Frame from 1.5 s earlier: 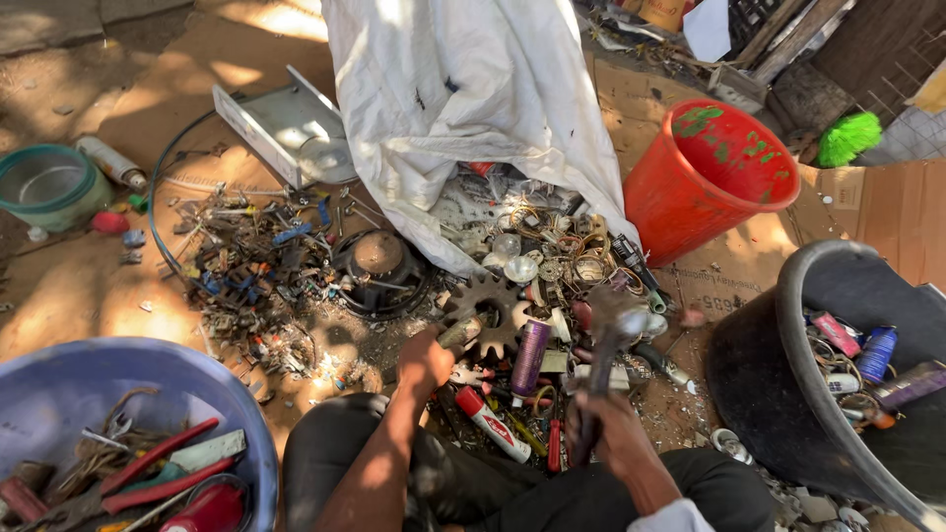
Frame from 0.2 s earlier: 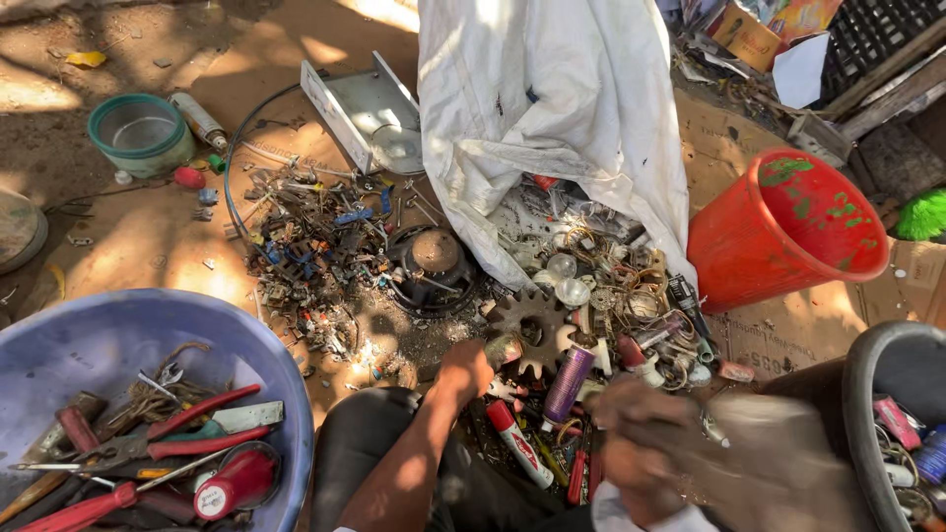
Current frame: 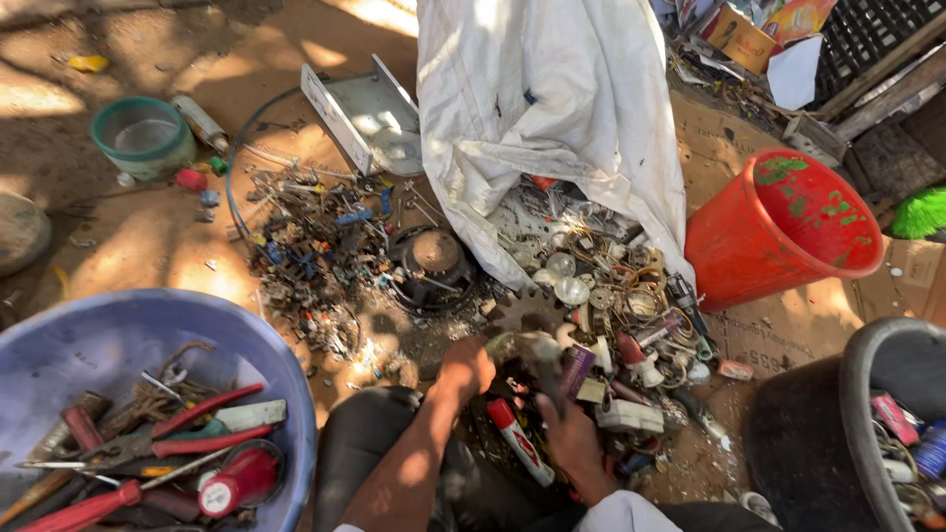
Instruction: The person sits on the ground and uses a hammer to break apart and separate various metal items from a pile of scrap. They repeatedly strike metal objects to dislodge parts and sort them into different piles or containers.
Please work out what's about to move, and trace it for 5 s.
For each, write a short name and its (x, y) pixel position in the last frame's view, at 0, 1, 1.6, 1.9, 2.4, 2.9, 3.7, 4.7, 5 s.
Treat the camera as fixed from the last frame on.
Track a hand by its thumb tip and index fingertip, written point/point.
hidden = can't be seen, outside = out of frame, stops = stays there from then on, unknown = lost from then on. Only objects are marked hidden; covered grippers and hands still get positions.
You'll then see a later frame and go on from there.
hammer: (547, 381) (586, 375) (543, 357) (548, 370) (573, 392) (561, 426) stops
worn brownish-pink spray can: (498, 350) (493, 341) (497, 344) (499, 346) (486, 326) (502, 346) (531, 345) (717, 405) (907, 481)
left hand: (487, 364)/(483, 354) (484, 366)/(480, 345) (489, 354)/(490, 359) (483, 363)/(491, 333) (485, 336)/(482, 315) (482, 362)/(484, 333) (503, 383)/(510, 369) (499, 355)/(487, 354) (469, 330)/(454, 320)
right hand: (547, 399)/(549, 409) (580, 403)/(566, 398) (542, 381)/(552, 396) (543, 391)/(550, 404) (564, 397)/(556, 421) (536, 364)/(534, 348) (528, 347)/(532, 344) (768, 414)/(775, 401) (604, 418)/(617, 404)

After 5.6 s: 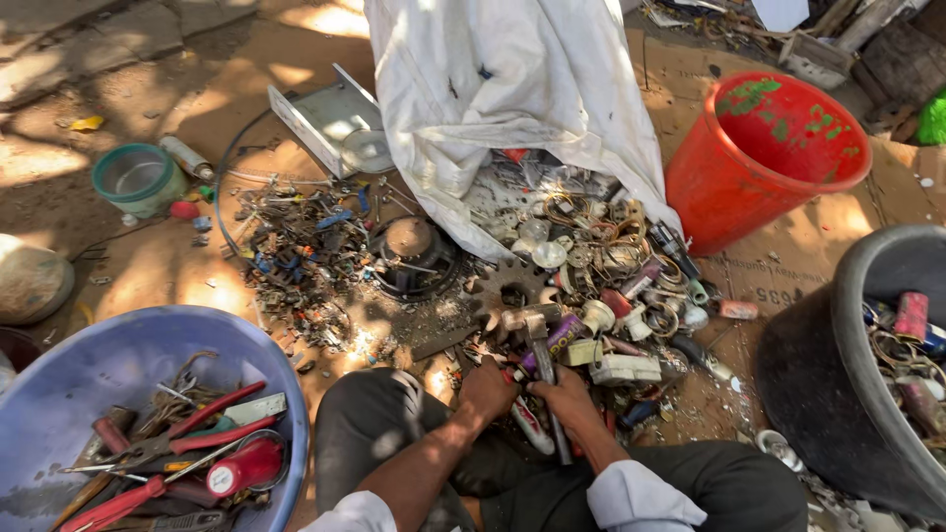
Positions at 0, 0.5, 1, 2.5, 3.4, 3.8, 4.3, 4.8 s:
hammer: (547, 377) (540, 365) (664, 381) (562, 321) (515, 342) (572, 381) (560, 349) (565, 337)
white and red spray can: (528, 423) (486, 309) (484, 322) (480, 324) (478, 326) (488, 326) (481, 324) (474, 321)
left hand: (513, 380)/(489, 363) (485, 319)/(476, 290) (468, 340)/(468, 347) (472, 342)/(470, 340) (471, 333)/(465, 324) (477, 331)/(472, 336) (489, 349)/(478, 349) (480, 335)/(471, 329)
right hand: (531, 385)/(533, 382) (527, 373)/(531, 378) (601, 380)/(598, 361) (554, 338)/(560, 360) (513, 367)/(534, 364) (523, 361)/(535, 352) (531, 369)/(534, 350) (555, 357)/(563, 361)

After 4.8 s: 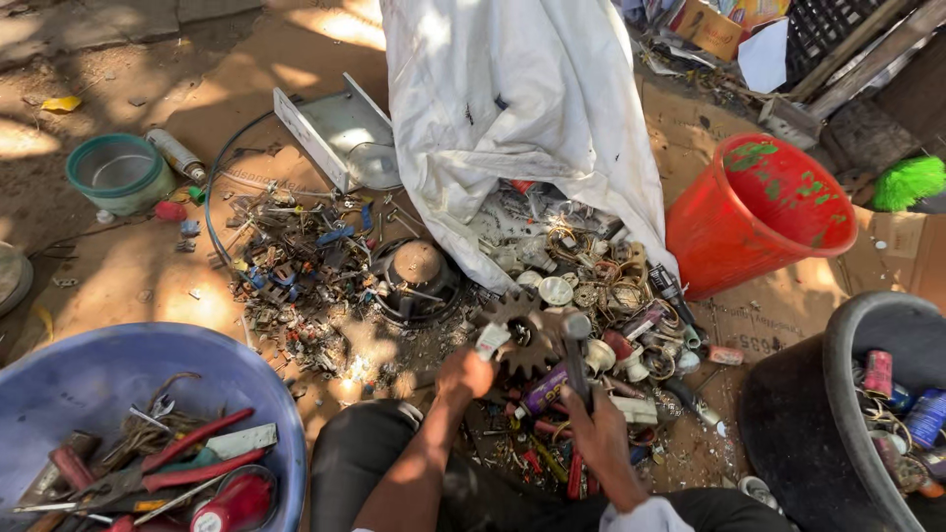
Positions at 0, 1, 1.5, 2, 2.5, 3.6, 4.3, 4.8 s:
hammer: (576, 369) (536, 414) (528, 415) (528, 415) (528, 415) (534, 413) (726, 452) (736, 402)
white and red spray can: (486, 347) (443, 277) (552, 409) outside (884, 399) stops
purple spray can: (544, 390) (544, 390) (544, 390) (544, 390) (544, 390) (487, 347) stops
left hand: (489, 361)/(478, 353) (423, 279)/(421, 277) (536, 448)/(551, 382) (455, 332)/(440, 324) (434, 327)/(428, 321) (491, 372)/(478, 349) (479, 379)/(466, 363) (475, 377)/(468, 373)
right hand: (569, 391)/(575, 395) (529, 423)/(539, 408) (546, 422)/(547, 398) (657, 396)/(656, 381) (554, 384)/(564, 376) (534, 409)/(535, 400) (645, 434)/(621, 397) (652, 400)/(626, 390)

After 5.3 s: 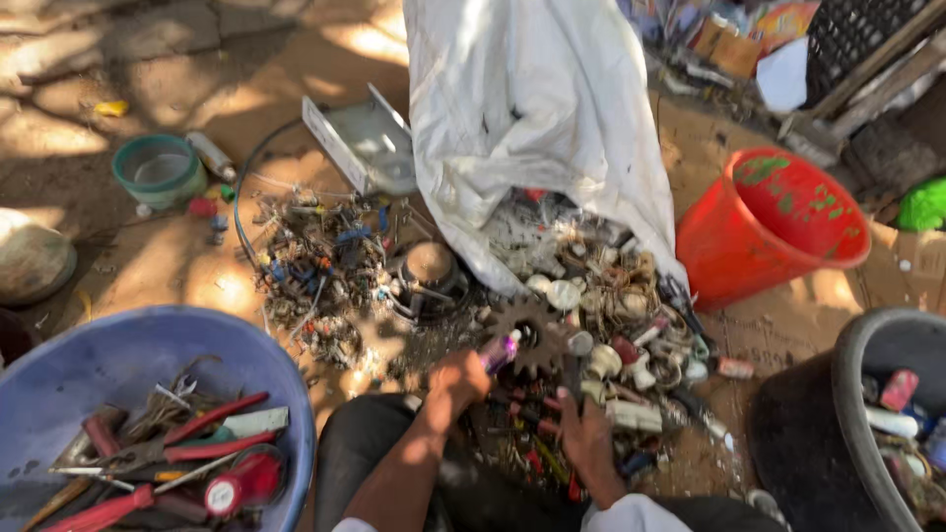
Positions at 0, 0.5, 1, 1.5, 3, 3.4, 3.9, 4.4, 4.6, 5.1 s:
hammer: (572, 384) (594, 379) (733, 458) (578, 368) (573, 426) (574, 427) (584, 434) (593, 434) stops
purple spray can: (498, 352) (503, 348) (503, 350) (495, 344) (313, 251) (329, 255) (348, 260) (560, 392) (668, 382) hidden
left hand: (480, 389)/(471, 382) (473, 363)/(472, 352) (476, 369)/(470, 351) (486, 371)/(472, 360) (303, 257)/(287, 245) (277, 188)/(264, 180) (355, 273)/(342, 285) (555, 421)/(538, 385) (540, 408)/(522, 367) (487, 351)/(472, 328)
right hand: (563, 396)/(562, 398) (564, 389)/(563, 387) (646, 439)/(632, 395) (569, 382)/(569, 382) (558, 427)/(546, 435) (558, 425)/(552, 437) (548, 428)/(549, 433) (556, 410)/(552, 398) (650, 390)/(640, 385) (643, 323)/(652, 299)

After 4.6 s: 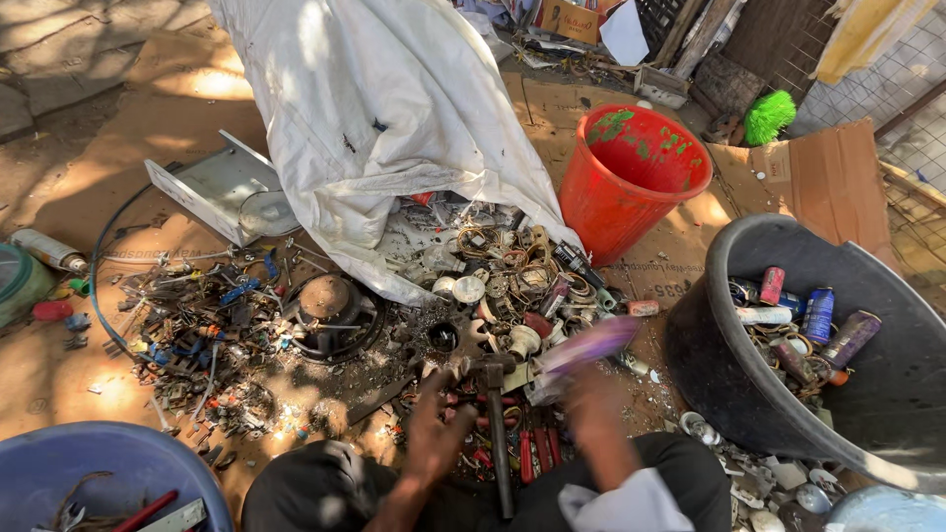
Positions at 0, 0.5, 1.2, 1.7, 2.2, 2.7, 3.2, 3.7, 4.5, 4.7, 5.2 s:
hammer: (498, 426) (498, 426) (485, 433) (485, 425) (465, 380) (624, 444) (490, 374) (447, 391) (515, 370) (534, 395) (489, 403)
slim silver and maroon can: (554, 299) (554, 307) (418, 373) (425, 360) (430, 362) (428, 369) (424, 359) (417, 372) (409, 386) (424, 368) (433, 368)
left hand: (470, 412)/(445, 375) (410, 368)/(390, 350) (417, 388)/(409, 379) (420, 377)/(411, 371) (420, 388)/(418, 385) (419, 385)/(414, 381) (410, 382)/(408, 374) (412, 386)/(409, 375) (409, 391)/(402, 361) (419, 377)/(415, 369) (424, 383)/(435, 381)
right hand: (567, 362)/(560, 359) (556, 296)/(558, 270) (487, 418)/(500, 400) (486, 406)/(479, 411) (470, 387)/(474, 380) (554, 408)/(529, 372) (503, 385)/(500, 399) (458, 400)/(476, 395) (515, 383)/(530, 387) (528, 391)/(526, 413) (481, 416)/(496, 403)

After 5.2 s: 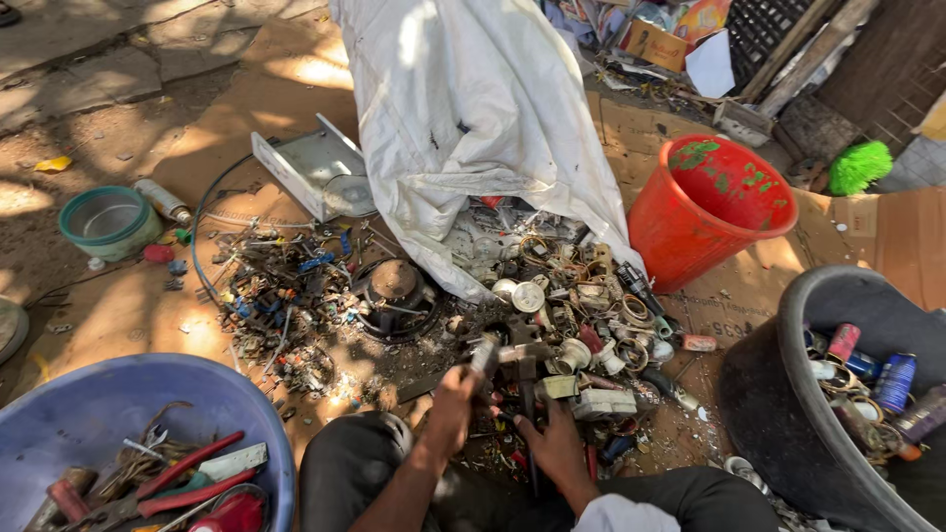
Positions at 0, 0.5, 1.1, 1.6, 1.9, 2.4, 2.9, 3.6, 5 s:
hammer: (529, 402) (524, 400) (524, 400) (524, 400) (524, 400) (524, 400) (524, 400) (524, 400) (532, 379)
slim silver and maroon can: (482, 359) (736, 362) (828, 368) (828, 368) (828, 368) hidden hidden hidden hidden
white electrical switch box: (605, 403) (605, 403) (583, 390) (597, 382) (626, 365) (649, 362) stops
round metal lamp socket ring: hidden hidden hidden hidden hidden (593, 308) (570, 353) (608, 355) (469, 354)
small cream square switch: (557, 387) (557, 387) (557, 387) (570, 373) (567, 386) stops
left hand: (473, 371)/(481, 372) (476, 352)/(470, 354) (384, 323)/(367, 320) (443, 343)/(413, 323) (446, 341)/(419, 325) (453, 339)/(424, 323) (448, 335)/(432, 324) (460, 344)/(454, 335) (456, 353)/(454, 360)
right hand: (520, 414)/(533, 404) (707, 359)/(694, 360) (592, 376)/(598, 368) (606, 365)/(610, 364) (664, 346)/(668, 349) (584, 321)/(590, 302) (587, 329)/(594, 327) (622, 358)/(617, 359) (526, 389)/(523, 388)

